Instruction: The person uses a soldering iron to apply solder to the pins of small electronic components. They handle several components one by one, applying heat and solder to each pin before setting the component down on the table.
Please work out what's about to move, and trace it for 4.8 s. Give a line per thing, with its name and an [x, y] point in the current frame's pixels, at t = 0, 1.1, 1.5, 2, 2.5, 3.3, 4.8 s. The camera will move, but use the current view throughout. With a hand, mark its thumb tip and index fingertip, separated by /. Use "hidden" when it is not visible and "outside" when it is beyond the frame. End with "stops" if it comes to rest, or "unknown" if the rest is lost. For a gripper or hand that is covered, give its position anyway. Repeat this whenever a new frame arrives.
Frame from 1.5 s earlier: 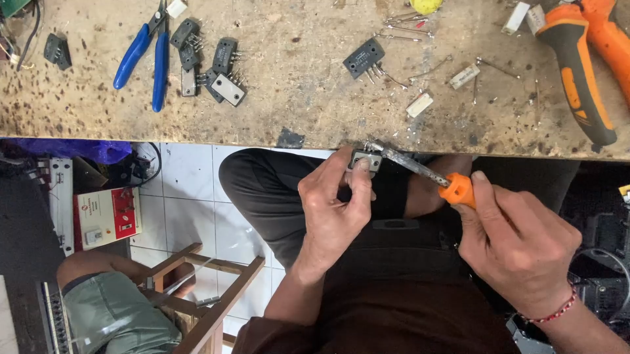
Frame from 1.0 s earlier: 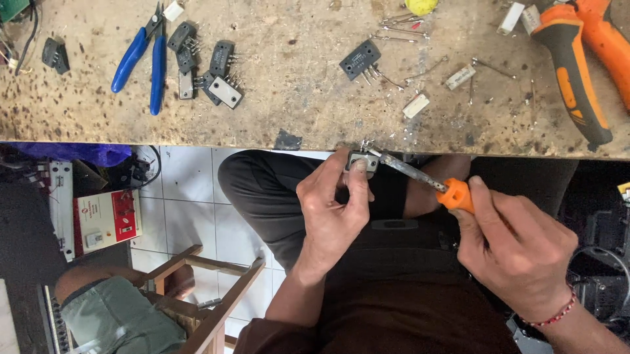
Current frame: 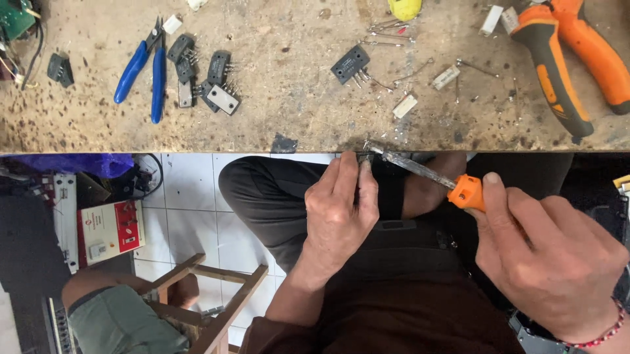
orange-handled soldering iron: [466, 192] [469, 189] [472, 184] [461, 179] [461, 190] [462, 184] [464, 184]
left hand: [365, 165]/[356, 152] [361, 163]/[354, 150] [359, 163]/[352, 151] [357, 161]/[355, 151] [357, 164]/[360, 157] [354, 163]/[359, 165] [359, 169]/[352, 156]
right hand: [472, 191]/[486, 182] [477, 188]/[492, 177] [478, 182]/[497, 178] [467, 177]/[482, 166] [471, 186]/[482, 177] [479, 195]/[483, 169] [471, 196]/[487, 171]

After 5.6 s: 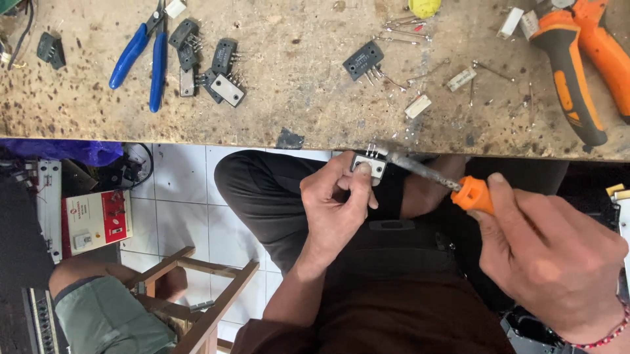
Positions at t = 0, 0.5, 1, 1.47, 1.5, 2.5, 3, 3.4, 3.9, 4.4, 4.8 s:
orange-handled soldering iron: [470, 194] [465, 191] [466, 192] [481, 178] [481, 179] [479, 182] [467, 181] [475, 200] [466, 197] stops
black power transistor with metal back: [368, 166] [367, 163] [367, 164] [368, 166] [368, 166] [418, 197] [411, 208] [376, 181] [381, 180] [380, 180] [376, 180]
left hand: [368, 168]/[368, 166] [367, 167]/[368, 165] [367, 165]/[368, 163] [370, 169]/[364, 158] [370, 169]/[363, 159] [384, 183]/[421, 185] [408, 205]/[426, 194] [369, 180]/[377, 174] [378, 173]/[384, 183] [374, 176]/[382, 185] [370, 176]/[379, 186]
right hand: [475, 199]/[493, 180] [470, 195]/[487, 179] [472, 197]/[487, 178] [485, 187]/[505, 167] [488, 186]/[506, 168] [433, 203]/[432, 192] [432, 193]/[431, 176] [476, 210]/[489, 180] [471, 197]/[477, 179] [476, 199]/[482, 180] [484, 190]/[482, 181]

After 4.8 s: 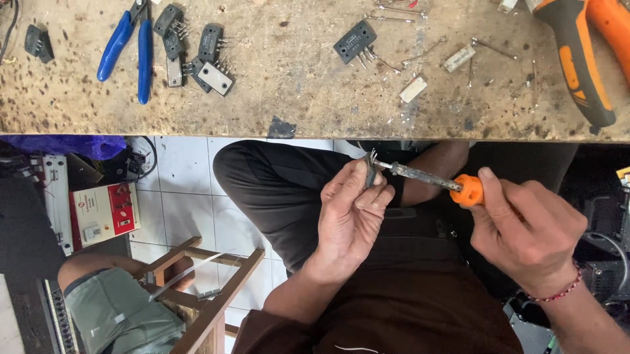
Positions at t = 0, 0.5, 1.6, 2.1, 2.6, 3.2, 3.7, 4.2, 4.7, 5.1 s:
orange-handled soldering iron: [466, 190] [456, 186] [462, 189] [464, 195] [464, 193] [464, 190] [459, 194] [471, 181] [484, 184] [513, 176]
black power transistor with metal back: [369, 170] [366, 164] [361, 167] [360, 172] [358, 171] [365, 166] [370, 166] [381, 170] [410, 193] [427, 187]
left hand: [363, 166]/[373, 177] [358, 164]/[370, 161] [356, 171]/[357, 159] [358, 174]/[358, 164] [356, 175]/[350, 161] [360, 172]/[357, 158] [364, 167]/[374, 154] [375, 166]/[396, 163] [407, 187]/[414, 194] [387, 180]/[424, 177]
right hand: [482, 178]/[479, 169] [460, 188]/[470, 168] [463, 188]/[475, 172] [473, 194]/[478, 176] [472, 196]/[478, 175] [467, 196]/[477, 172] [464, 201]/[469, 174] [471, 190]/[486, 162] [450, 199]/[460, 172] [444, 185]/[458, 155]

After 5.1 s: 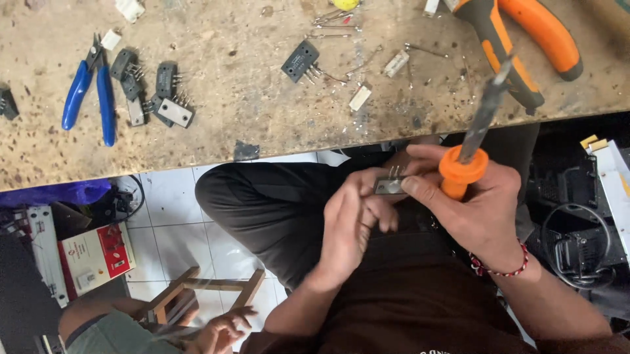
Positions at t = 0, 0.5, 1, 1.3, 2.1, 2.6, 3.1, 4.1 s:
orange-handled soldering iron: [463, 164] [427, 165] [452, 170] [455, 173] [451, 178] [450, 175] [439, 174] [438, 175]
black power transistor with metal back: [390, 186] [348, 173] [344, 161] [343, 161] [342, 164] [337, 164] stops
left hand: [350, 185]/[387, 176] [347, 172]/[348, 195] [344, 161]/[346, 166] [344, 160]/[346, 164] [342, 163]/[342, 173] [338, 163]/[335, 175] stops
right hand: [403, 182]/[412, 152] [435, 178]/[437, 149] [459, 178]/[466, 149] [462, 188]/[469, 153] [456, 193]/[464, 160] [457, 188]/[466, 154] [445, 185]/[454, 152] [444, 188]/[453, 154]

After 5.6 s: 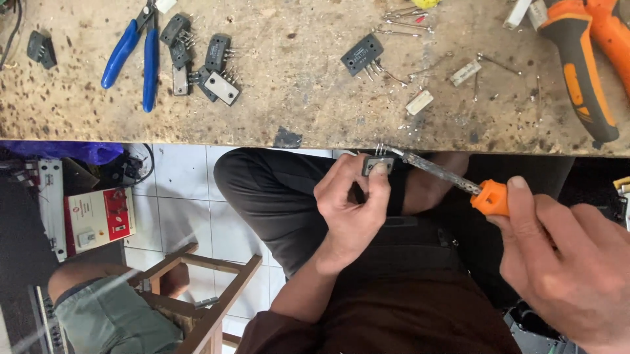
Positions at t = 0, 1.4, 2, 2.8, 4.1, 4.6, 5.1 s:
orange-handled soldering iron: [489, 198] [486, 194] [483, 200] [502, 204] [481, 192] [480, 192] [478, 198]
left hand: [381, 165]/[376, 162] [380, 166]/[380, 162] [373, 170]/[382, 161] [374, 170]/[379, 171] [372, 166]/[375, 170] [372, 165]/[374, 167] [372, 164]/[373, 176]
right hand: [488, 213]/[512, 182] [487, 210]/[509, 179] [490, 215]/[501, 185] [521, 223]/[491, 213] [489, 202]/[498, 177] [480, 200]/[498, 178] [480, 209]/[496, 185]

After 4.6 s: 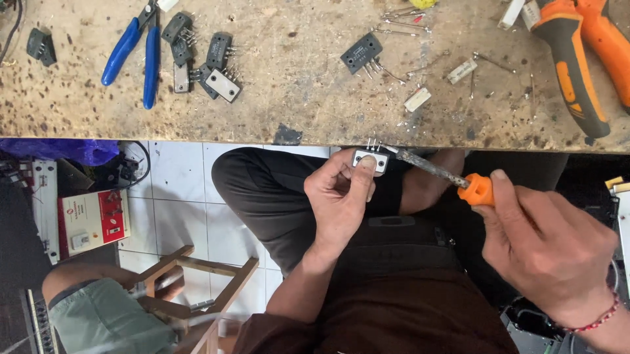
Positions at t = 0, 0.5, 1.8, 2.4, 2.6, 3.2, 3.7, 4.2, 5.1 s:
orange-handled soldering iron: [475, 189] [474, 195] [475, 194] [481, 180] [503, 175] [505, 167] [519, 175] [521, 179] [487, 185]
black power transistor with metal back: [369, 161] [369, 161] [370, 160] [370, 165] [346, 159] [193, 67] [221, 40] stops
black power transistor with printed face: [361, 53] [361, 53] [361, 53] [361, 53] [361, 53] [361, 53] [361, 53] [359, 61] [372, 138]
left hand: [370, 162]/[372, 164] [370, 161]/[371, 173] [374, 160]/[369, 184] [375, 165]/[371, 166] [346, 162]/[341, 147] [184, 68]/[175, 44] [335, 61]/[374, 23] [336, 82]/[383, 42] [397, 151]/[374, 122]
right hand: [475, 197]/[493, 174] [476, 205]/[491, 182] [476, 205]/[495, 181] [477, 190]/[504, 173] [510, 181]/[531, 158] [511, 175]/[524, 157] [521, 190]/[545, 169] [523, 191]/[546, 173] [493, 195]/[506, 172]

